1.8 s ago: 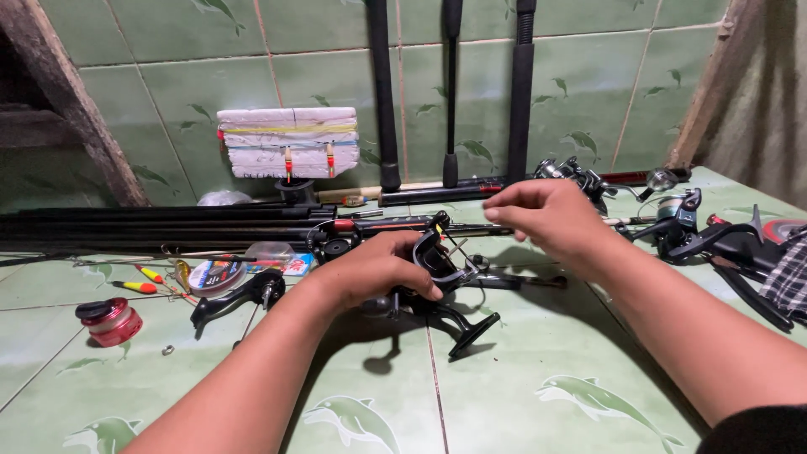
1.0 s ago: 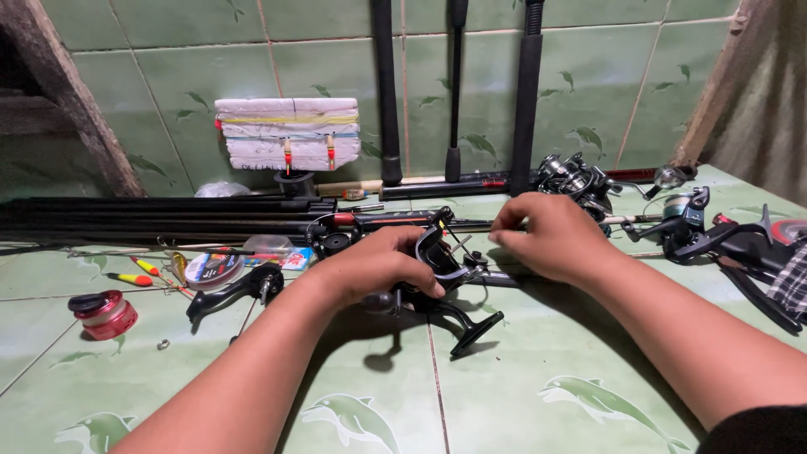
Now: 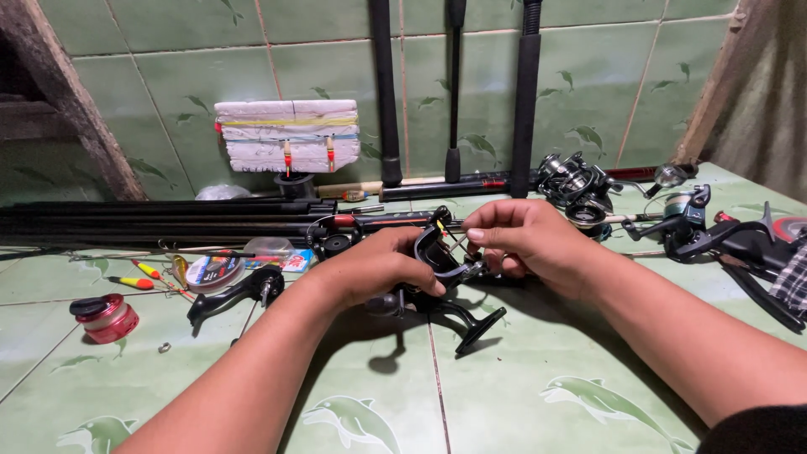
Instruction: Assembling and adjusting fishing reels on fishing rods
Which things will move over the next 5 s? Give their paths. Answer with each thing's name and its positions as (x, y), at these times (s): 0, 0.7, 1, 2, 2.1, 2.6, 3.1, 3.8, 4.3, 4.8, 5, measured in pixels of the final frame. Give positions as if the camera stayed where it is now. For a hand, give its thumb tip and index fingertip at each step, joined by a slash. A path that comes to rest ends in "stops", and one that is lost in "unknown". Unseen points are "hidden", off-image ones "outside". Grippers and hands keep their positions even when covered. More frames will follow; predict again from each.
black and gold reel spool: (586, 217) (586, 217) (586, 217) (586, 217) (586, 217) (586, 217) (586, 217) (538, 216) (504, 216) (501, 229) (500, 231)
right hand: (473, 235)/(470, 232) (482, 240)/(476, 240) (473, 239)/(472, 240) (475, 254)/(467, 248) (470, 263)/(462, 255) (464, 263)/(459, 254) (480, 251)/(463, 245) (578, 232)/(548, 222) (521, 195)/(499, 184) (505, 212)/(484, 205) (503, 207)/(489, 200)

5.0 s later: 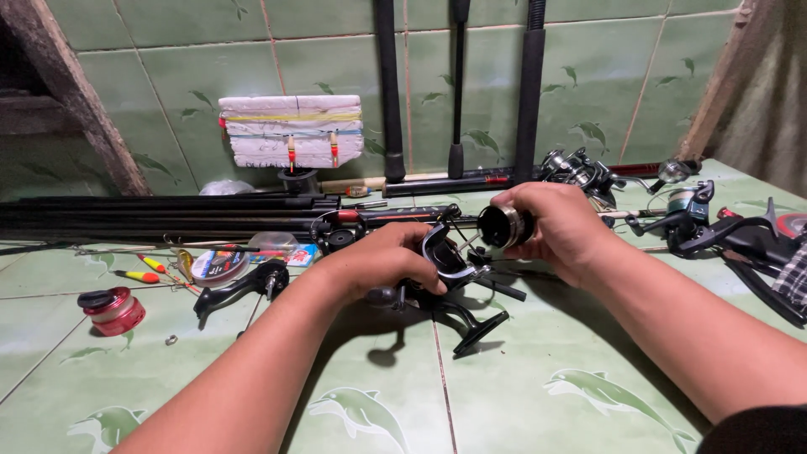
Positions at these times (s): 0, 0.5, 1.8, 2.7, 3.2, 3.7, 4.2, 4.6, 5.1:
black and gold reel spool: (504, 226) (469, 240) (461, 248) (458, 256) stops
small black drag knob: (480, 256) hidden hidden hidden hidden hidden hidden (488, 231) (489, 239)
right hand: (507, 202)/(492, 195) (487, 220)/(470, 201) (471, 229)/(468, 207) (484, 252)/(474, 246) (482, 215)/(489, 244) (492, 187)/(501, 265) (493, 265)/(474, 235) (494, 240)/(492, 231) (492, 231)/(493, 232)

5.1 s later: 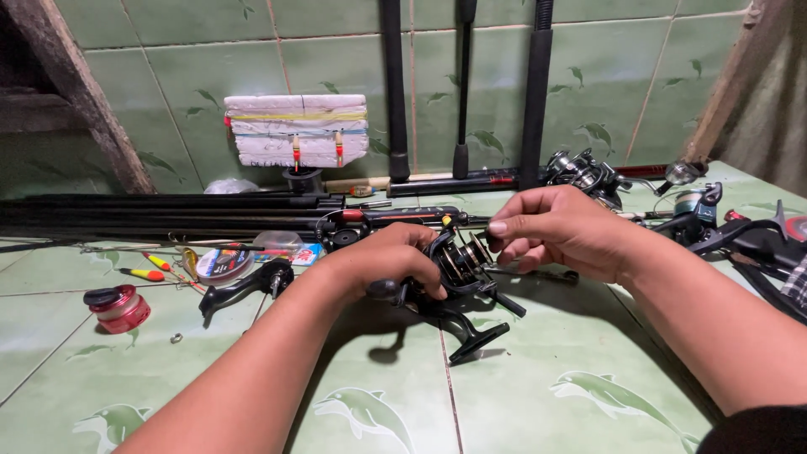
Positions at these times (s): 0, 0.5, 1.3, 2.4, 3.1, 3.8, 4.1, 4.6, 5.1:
black and gold reel spool: (464, 259) (461, 258) (461, 260) (461, 264) (457, 260) (453, 256) stops
small black drag knob: (494, 238) (486, 238) (488, 244) (484, 254) (477, 251) (473, 245) stops
right hand: (498, 230)/(499, 232) (490, 228)/(505, 241) (491, 248)/(498, 240) (502, 273)/(491, 249) (493, 230)/(508, 259) (503, 239)/(502, 252) (487, 261)/(477, 242) (478, 237)/(490, 265) (483, 251)/(482, 255)

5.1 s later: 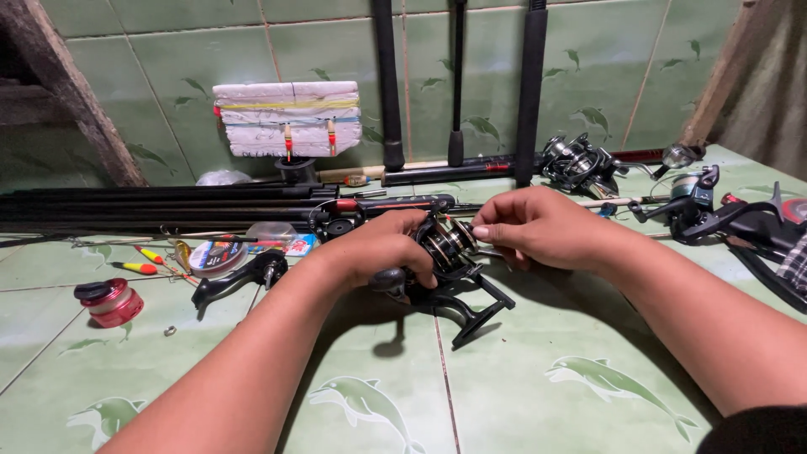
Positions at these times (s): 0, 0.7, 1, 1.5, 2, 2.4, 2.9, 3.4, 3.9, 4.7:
right hand: (481, 238)/(480, 243) (480, 231)/(482, 240) (475, 217)/(481, 238) (477, 223)/(480, 244) (482, 234)/(475, 232) (481, 212)/(475, 227) (483, 233)/(467, 228) (484, 225)/(486, 246) (482, 244)/(463, 223) (474, 225)/(484, 243)

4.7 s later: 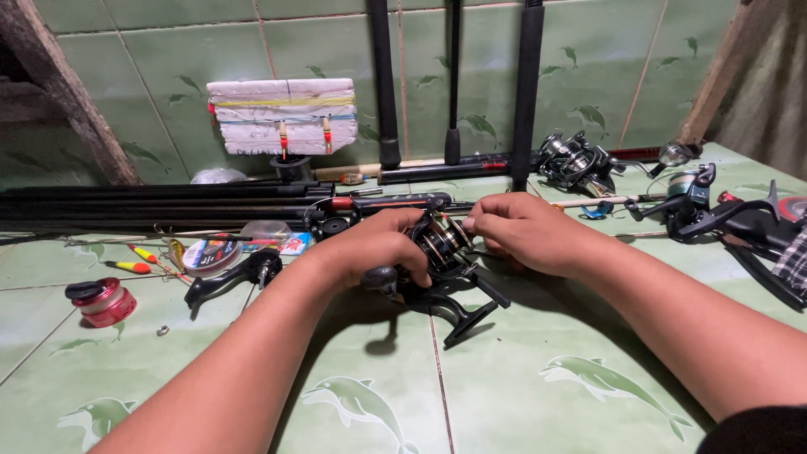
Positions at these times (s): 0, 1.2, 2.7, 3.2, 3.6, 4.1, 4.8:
black spinning reel body: (430, 277) (429, 278) (433, 217) (453, 181) (475, 175) (457, 181) (464, 178)
black and gold reel spool: (444, 241) (446, 242) (437, 192) (454, 131) (484, 130) (459, 127) (469, 134)
small black drag knob: (463, 232) (466, 235) hidden (455, 107) (487, 112) (460, 104) (471, 112)
left hand: (424, 281)/(439, 248) (422, 278)/(436, 249) (454, 219)/(453, 200) (396, 159)/(417, 181) (416, 184)/(415, 210) (392, 211)/(385, 234) (382, 143)/(387, 170)
right hand: (472, 225)/(481, 243) (480, 248)/(466, 230) (472, 199)/(440, 185) (470, 201)/(459, 194) (480, 192)/(473, 188) (477, 212)/(471, 209) (486, 210)/(480, 202)

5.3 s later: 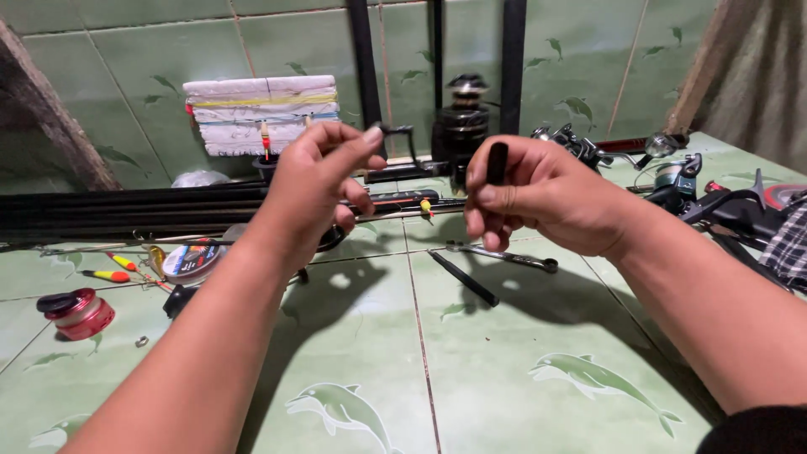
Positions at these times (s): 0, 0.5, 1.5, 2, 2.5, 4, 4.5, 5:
black spinning reel body: (456, 161) (443, 172) (445, 181) (441, 184) (448, 181) (442, 212) (422, 183) (403, 156)
black and gold reel spool: (464, 108) (443, 126) (442, 138) (434, 140) (445, 134) (418, 177) (403, 161) (378, 151)
small black drag knob: (467, 83) (444, 102) (440, 115) (431, 119) (444, 110) (405, 155) hidden hidden
left hand: (377, 130)/(365, 141) (389, 154)/(390, 182) (380, 160)/(387, 197) (391, 246)/(389, 283) (283, 128)/(326, 169) (407, 152)/(400, 144) (401, 120)/(391, 155) (360, 120)/(358, 153)
right hand: (479, 193)/(473, 182) (472, 200)/(465, 190) (481, 203)/(473, 191) (476, 203)/(470, 196) (478, 193)/(473, 188) (472, 180)/(505, 209) (437, 188)/(485, 220) (420, 200)/(446, 228)

